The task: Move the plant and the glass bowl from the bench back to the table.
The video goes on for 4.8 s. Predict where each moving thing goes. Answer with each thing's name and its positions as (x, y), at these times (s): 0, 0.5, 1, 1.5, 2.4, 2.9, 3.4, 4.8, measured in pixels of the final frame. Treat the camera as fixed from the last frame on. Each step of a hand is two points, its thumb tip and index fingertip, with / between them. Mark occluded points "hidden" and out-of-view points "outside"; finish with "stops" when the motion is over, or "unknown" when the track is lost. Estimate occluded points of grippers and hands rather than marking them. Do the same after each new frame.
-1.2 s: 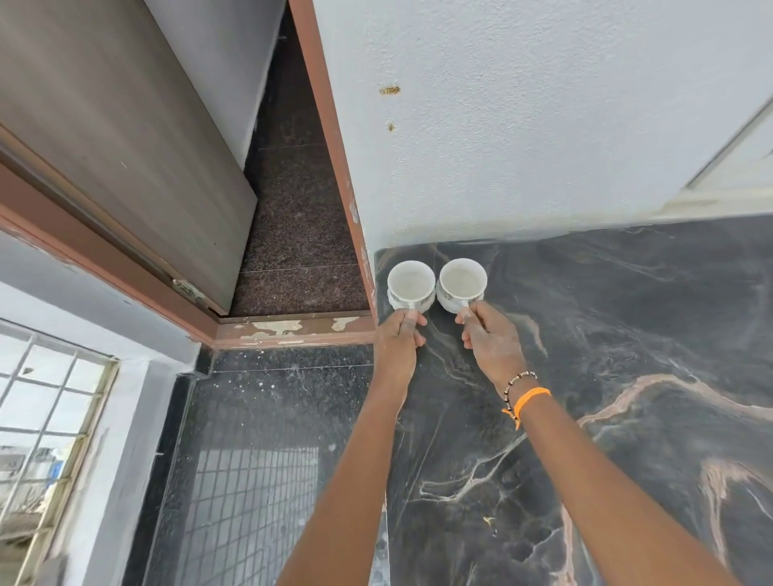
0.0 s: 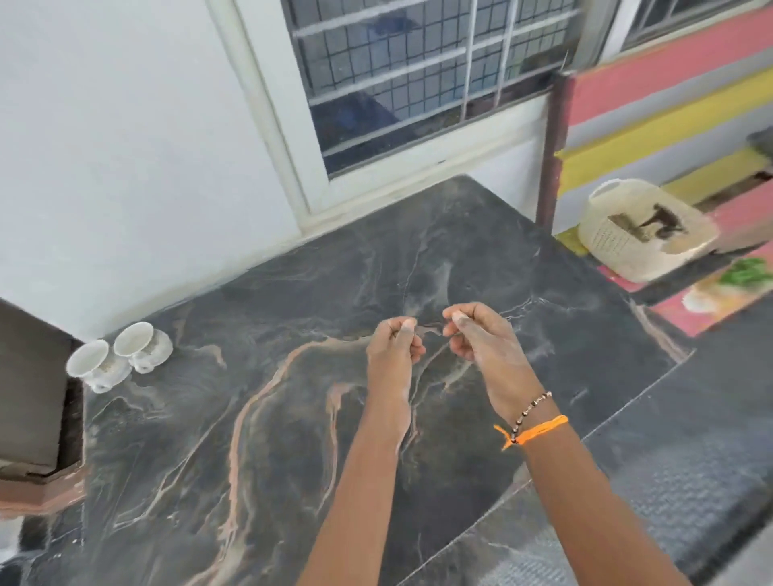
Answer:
small green potted plant: (743, 278) (743, 278) (743, 278) (743, 278) (743, 272) (737, 257) (661, 223) (423, 193)
clear glass bowl: hidden hidden (763, 268) (763, 268) (743, 280) (753, 269) (684, 232) (457, 202)
left hand: (410, 325)/(419, 326) (710, 261)/(727, 265) outside outside (753, 271)/(741, 276) (740, 258)/(738, 256) (667, 222)/(659, 227) (424, 191)/(420, 196)
right hand: (455, 314)/(440, 316) (770, 274)/(759, 271) outside outside (760, 290)/(759, 293) (760, 283)/outside (699, 237)/(719, 237) (471, 208)/(472, 202)

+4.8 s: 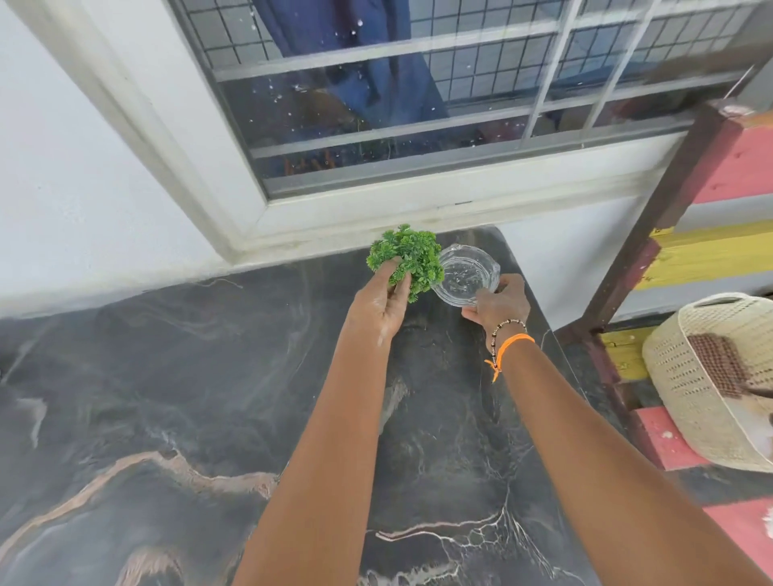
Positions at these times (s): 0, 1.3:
left hand: (404, 261)/(397, 266) (355, 266)/(403, 270)
right hand: (481, 295)/(488, 283) (478, 280)/(487, 262)

